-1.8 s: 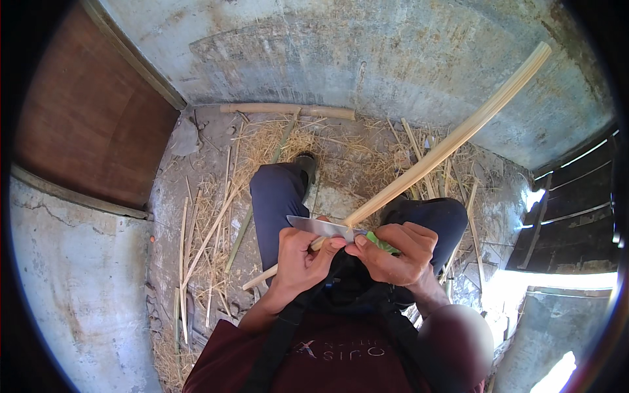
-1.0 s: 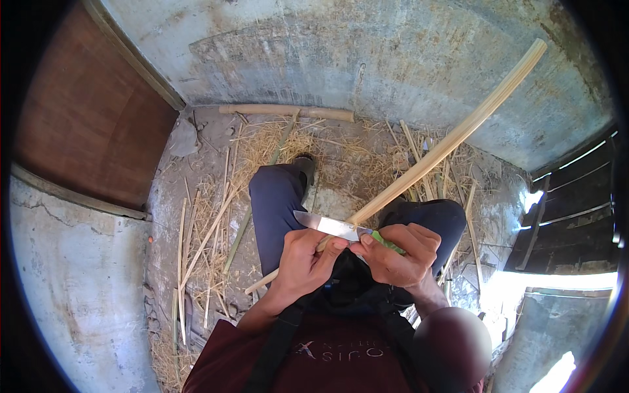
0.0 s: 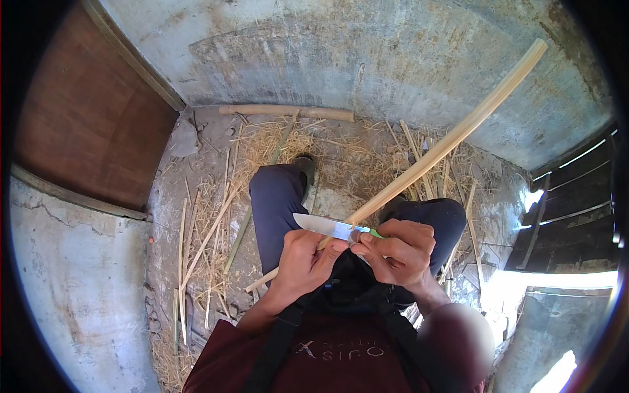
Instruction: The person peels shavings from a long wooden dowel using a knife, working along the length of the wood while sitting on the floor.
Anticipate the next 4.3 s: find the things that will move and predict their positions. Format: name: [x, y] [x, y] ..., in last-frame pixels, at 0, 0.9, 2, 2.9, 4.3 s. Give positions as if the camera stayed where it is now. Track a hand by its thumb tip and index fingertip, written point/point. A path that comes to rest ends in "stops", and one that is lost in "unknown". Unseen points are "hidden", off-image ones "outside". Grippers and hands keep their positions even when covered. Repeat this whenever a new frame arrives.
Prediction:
green-handled knife: [352, 233] [355, 230] [362, 228] [369, 211] [358, 222]
left hand: [348, 237]/[345, 234] [349, 238]/[342, 236] [353, 240]/[345, 235] [343, 233]/[341, 222] [347, 237]/[350, 232]
right hand: [350, 248]/[367, 243] [354, 245]/[365, 236] [360, 238]/[371, 236] [368, 229]/[383, 222] [355, 239]/[368, 232]

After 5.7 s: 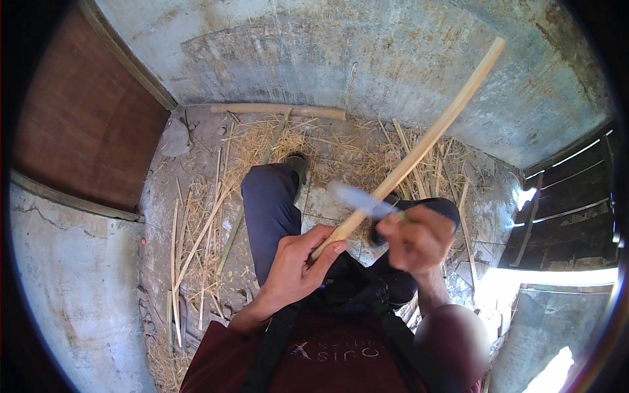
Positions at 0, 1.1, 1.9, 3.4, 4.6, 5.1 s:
long pale wooden stick: [390, 183] [391, 189] [367, 189] [342, 179] [387, 176] [384, 179]
green-handled knife: [378, 209] [383, 211] [438, 145] [449, 163] [350, 225] [346, 229]
left hand: [342, 244]/[337, 241] [336, 254]/[330, 248] [311, 258]/[308, 258] [313, 232]/[315, 224] [344, 237]/[338, 244] [341, 235]/[338, 246]
right hand: [377, 219]/[394, 218] [378, 224]/[398, 223] [441, 155]/[453, 166] [451, 169]/[456, 167] [349, 243]/[358, 225] [347, 247]/[355, 228]

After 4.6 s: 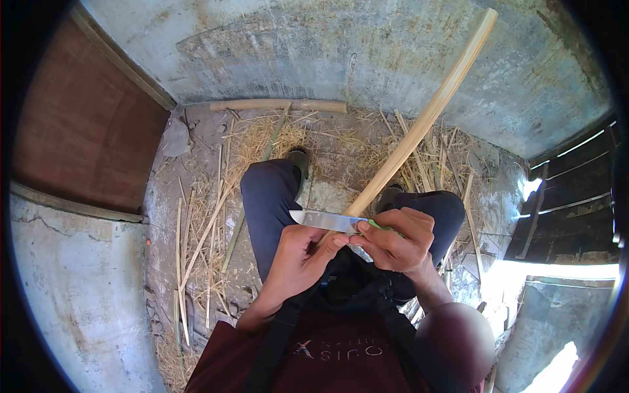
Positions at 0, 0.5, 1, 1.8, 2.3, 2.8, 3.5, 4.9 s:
long pale wooden stick: [387, 171] [384, 174] [392, 176] [396, 182] [396, 181] [371, 171] [384, 178] [391, 181]
green-handled knife: [349, 224] [345, 228] [346, 228] [351, 225] [357, 223] [360, 206] [344, 230] [353, 227]
left hand: [344, 236]/[338, 243] [341, 234]/[338, 244] [341, 234]/[342, 232] [345, 231]/[334, 238] [346, 231]/[332, 234] [333, 234]/[330, 232] [336, 237]/[334, 239] [342, 231]/[336, 233]
right hand: [349, 242]/[358, 224] [347, 246]/[354, 227] [345, 243]/[355, 230] [351, 234]/[360, 230] [362, 227]/[375, 224] [364, 223]/[378, 216] [345, 243]/[353, 233] [353, 236]/[364, 232]

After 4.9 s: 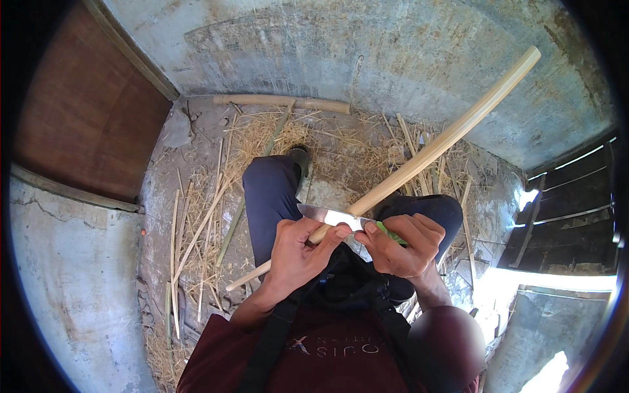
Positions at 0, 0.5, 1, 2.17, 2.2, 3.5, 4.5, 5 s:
long pale wooden stick: [396, 181] [386, 179] [369, 181] [367, 178] [367, 176] [376, 170] [379, 179] [382, 183]
green-handled knife: [358, 223] [374, 205] [405, 177] [458, 126] [449, 129] [354, 213] [362, 213] [368, 203]
left hand: [346, 227]/[339, 229] [342, 225]/[330, 228] [332, 227]/[310, 239] [317, 236]/[293, 249] [317, 236]/[294, 249] [335, 229]/[331, 235] [339, 234]/[331, 234] [336, 239]/[317, 247]
right hand: [357, 232]/[369, 229] [386, 207]/[401, 211] [403, 189]/[419, 198] [459, 129]/[466, 137] [449, 133]/[457, 141] [353, 228]/[364, 217] [363, 220]/[379, 214] [367, 215]/[380, 205]

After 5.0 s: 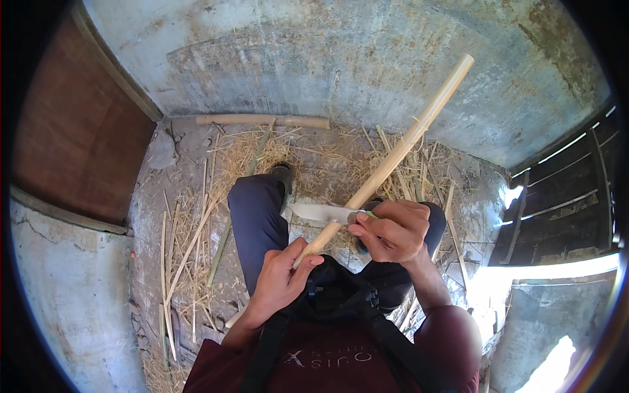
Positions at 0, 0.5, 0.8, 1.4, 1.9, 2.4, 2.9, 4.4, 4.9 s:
long pale wooden stick: [362, 196] [357, 197] [350, 197] [351, 193] [346, 197] [333, 206] [324, 191] [358, 183] [361, 183]
green-handled knife: [349, 216] [379, 192] [408, 160] [425, 130] [423, 127] [460, 97] [446, 129] [325, 238] [332, 232]
left hand: [321, 253]/[303, 261] [315, 256]/[299, 266] [310, 259]/[295, 267] [303, 262]/[288, 271] [300, 261]/[286, 269] [292, 263]/[280, 274] [293, 250]/[285, 262] [321, 245]/[323, 249] [321, 243]/[317, 242]
right hand: [349, 228]/[361, 218] [373, 206]/[391, 198] [406, 169]/[422, 175] [424, 139]/[436, 148] [419, 133]/[429, 140] [461, 99]/[464, 110] [443, 131]/[447, 134] [327, 248]/[331, 239] [332, 243]/[341, 235]

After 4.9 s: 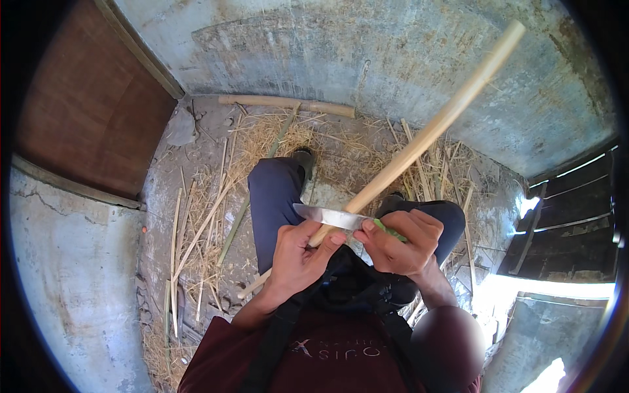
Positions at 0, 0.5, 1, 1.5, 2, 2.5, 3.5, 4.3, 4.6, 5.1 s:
long pale wooden stick: [389, 174] [385, 181] [374, 182] [383, 186] [377, 188] [357, 192] [353, 186] [365, 185] [369, 189] [359, 204]
green-handled knife: [356, 222] [358, 219] [377, 197] [376, 199] [401, 181] [476, 122] [449, 131] [419, 151] [430, 147] [464, 117]
left hand: [343, 232]/[339, 230] [345, 234]/[339, 229] [337, 236]/[321, 243] [343, 238]/[326, 245] [338, 240]/[320, 248] [318, 243]/[303, 257] [319, 235]/[309, 245] [319, 239]/[305, 249] [317, 249]/[300, 255] [315, 251]/[300, 259]
right hand: [354, 233]/[366, 226] [357, 230]/[366, 224] [377, 210]/[390, 207] [373, 212]/[385, 205] [397, 194]/[411, 190] [480, 132]/[482, 139] [460, 135]/[457, 146] [416, 163]/[429, 159] [427, 156]/[439, 158] [459, 125]/[465, 131]

